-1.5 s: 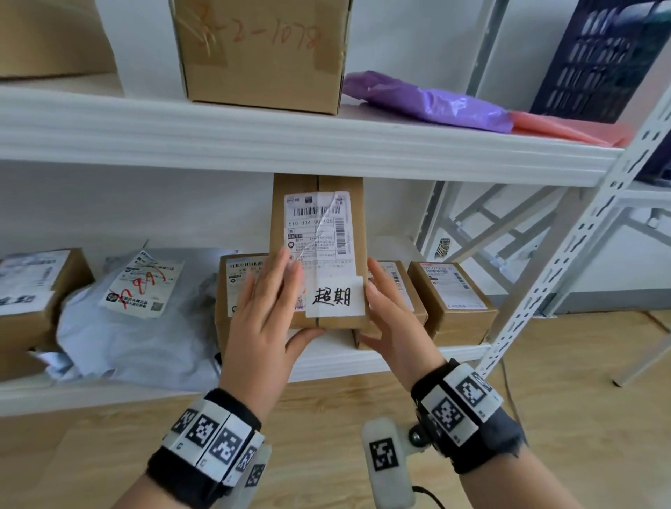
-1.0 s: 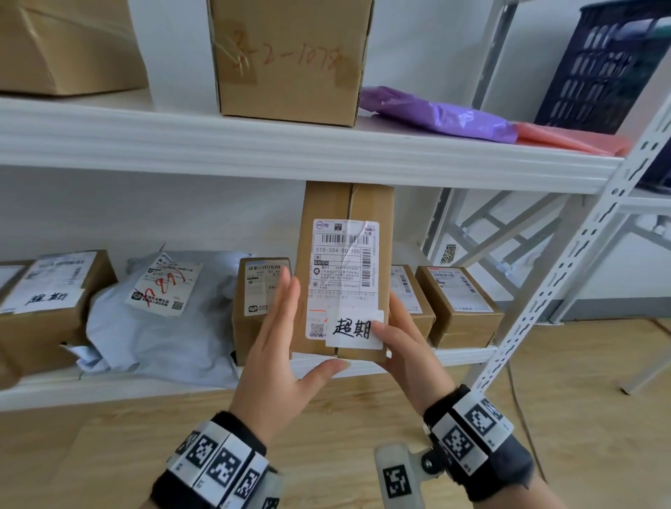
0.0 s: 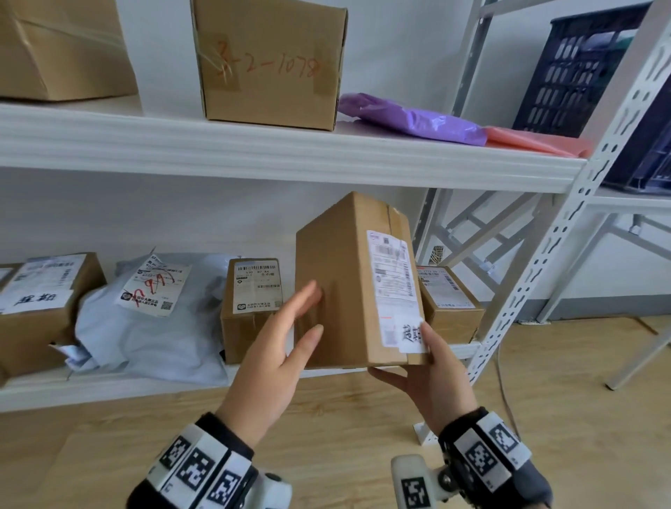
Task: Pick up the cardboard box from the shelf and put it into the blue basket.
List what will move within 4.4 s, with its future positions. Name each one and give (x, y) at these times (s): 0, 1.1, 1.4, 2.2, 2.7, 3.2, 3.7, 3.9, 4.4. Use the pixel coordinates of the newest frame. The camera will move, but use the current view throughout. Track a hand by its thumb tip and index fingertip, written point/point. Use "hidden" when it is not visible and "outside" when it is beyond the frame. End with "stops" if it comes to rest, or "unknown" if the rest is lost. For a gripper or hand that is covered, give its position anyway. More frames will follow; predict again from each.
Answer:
cardboard box with handwritten sticker: (362, 283) (360, 288) (344, 293) (348, 306) (354, 309) (342, 311) (348, 336) (337, 341) (335, 320)
left hand: (326, 332)/(319, 282) (337, 330)/(326, 292) (300, 323)/(303, 302) (286, 296)/(314, 285) (292, 270)/(325, 256) (279, 276)/(308, 279) (318, 372)/(289, 285) (317, 377)/(290, 302) (305, 389)/(286, 314)
right hand: (412, 324)/(390, 317) (395, 337)/(394, 299) (382, 337)/(374, 301) (396, 320)/(400, 280) (399, 296)/(386, 267) (390, 310)/(381, 274) (366, 343)/(377, 296) (347, 371)/(371, 310) (344, 386)/(373, 317)

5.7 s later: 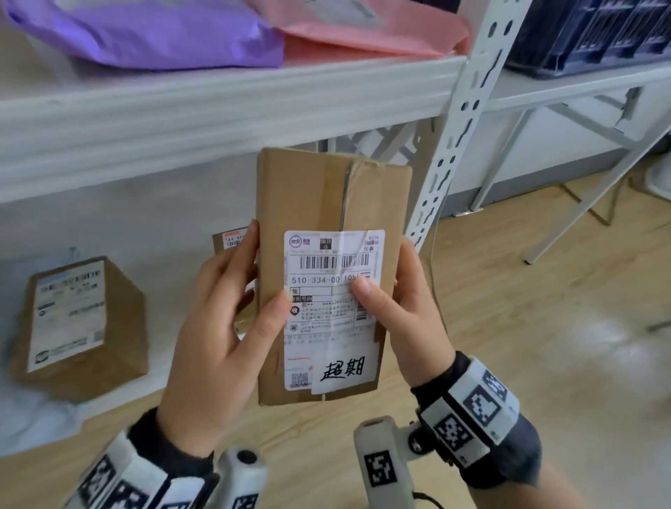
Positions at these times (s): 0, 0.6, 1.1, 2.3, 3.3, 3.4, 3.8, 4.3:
cardboard box with handwritten sticker: (330, 276) (315, 290) (330, 369) hidden hidden hidden hidden outside
left hand: (279, 295)/(262, 236) (255, 300)/(251, 239) unknown
right hand: (347, 281)/(361, 237) (332, 288)/(357, 242) (397, 351)/(420, 238) unknown

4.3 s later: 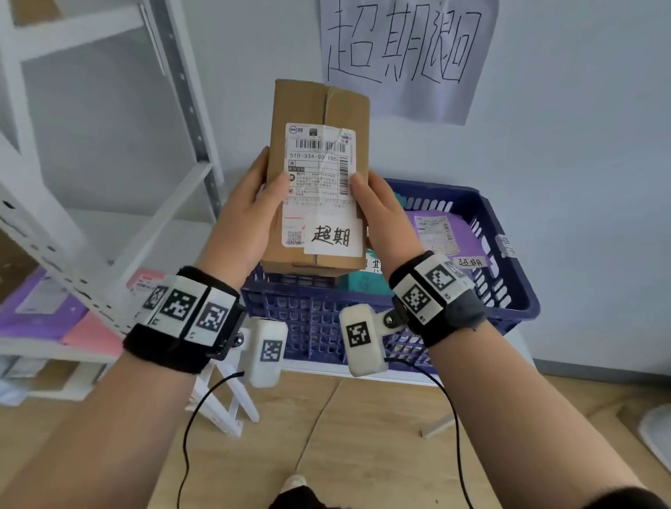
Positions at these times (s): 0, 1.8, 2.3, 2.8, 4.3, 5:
cardboard box with handwritten sticker: (318, 178) (311, 210) (313, 224) (316, 232) (316, 228) (313, 248)
left hand: (289, 169)/(280, 142) (294, 210)/(293, 220) (291, 228)/(287, 238) (296, 248)/(291, 249) (311, 225)/(297, 219) (314, 170)/(309, 138)
right hand: (350, 177)/(341, 170) (334, 216)/(329, 222) unknown

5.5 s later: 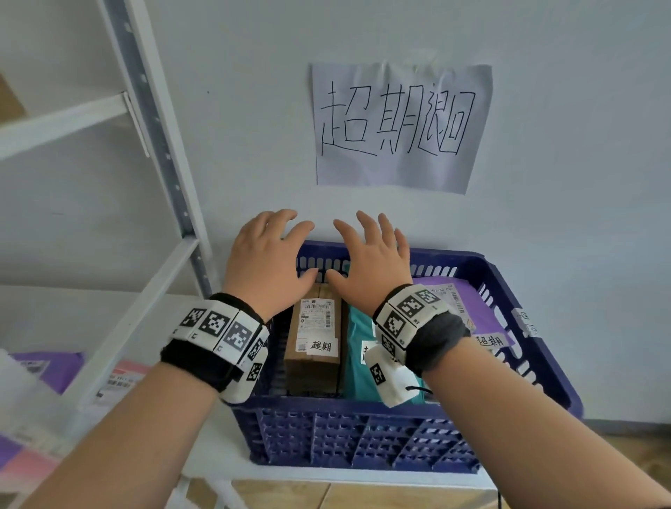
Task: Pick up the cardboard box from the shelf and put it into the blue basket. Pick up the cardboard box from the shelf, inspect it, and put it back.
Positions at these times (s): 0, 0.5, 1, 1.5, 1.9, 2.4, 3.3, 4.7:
left hand: (310, 270)/(305, 226) (293, 388)/(272, 326) outside unknown
right hand: (329, 265)/(337, 215) (319, 384)/(324, 302) outside unknown

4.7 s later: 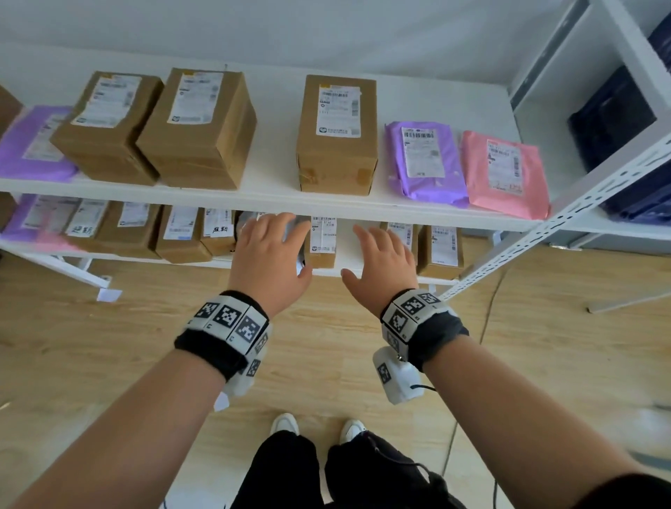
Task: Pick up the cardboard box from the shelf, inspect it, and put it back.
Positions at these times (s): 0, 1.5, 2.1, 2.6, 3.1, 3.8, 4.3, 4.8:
left hand: (304, 268)/(301, 230) (318, 262)/(310, 231) (318, 256)/(314, 232) (315, 260)/(310, 237) (314, 274)/(310, 252) (318, 273)/(306, 246) (320, 272)/(310, 247) (317, 266)/(320, 253)
right hand: (342, 265)/(359, 220) (320, 261)/(334, 233) (327, 258)/(335, 234) (326, 261)/(333, 236) (322, 275)/(340, 249) (326, 277)/(342, 250) (326, 277)/(343, 250) (340, 270)/(345, 252)

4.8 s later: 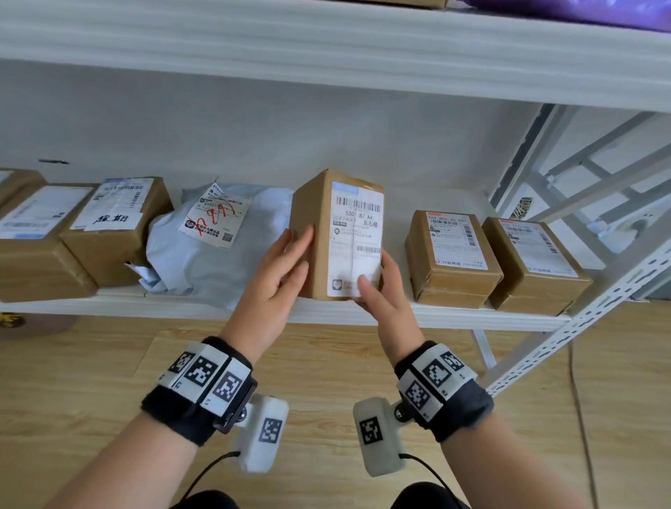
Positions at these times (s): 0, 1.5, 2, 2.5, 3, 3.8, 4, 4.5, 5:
small cardboard box with blue-white label: (339, 235) (320, 231) (321, 239) (332, 233) (332, 249) (319, 237) (338, 245) (338, 245) (344, 249)
left hand: (308, 267)/(316, 230) (269, 248)/(286, 241) (266, 250)/(289, 247) (299, 227)/(306, 201) (305, 240)/(308, 214) (300, 244)/(302, 225) (317, 277)/(304, 230) (317, 302)/(301, 248) (325, 296)/(308, 232)
right hand: (360, 276)/(365, 245) (315, 297)/(343, 237) (326, 299)/(343, 245) (358, 246)/(376, 211) (357, 251)/(372, 222) (330, 293)/(354, 253) (345, 275)/(363, 243) (343, 297)/(372, 254) (347, 297)/(375, 253)

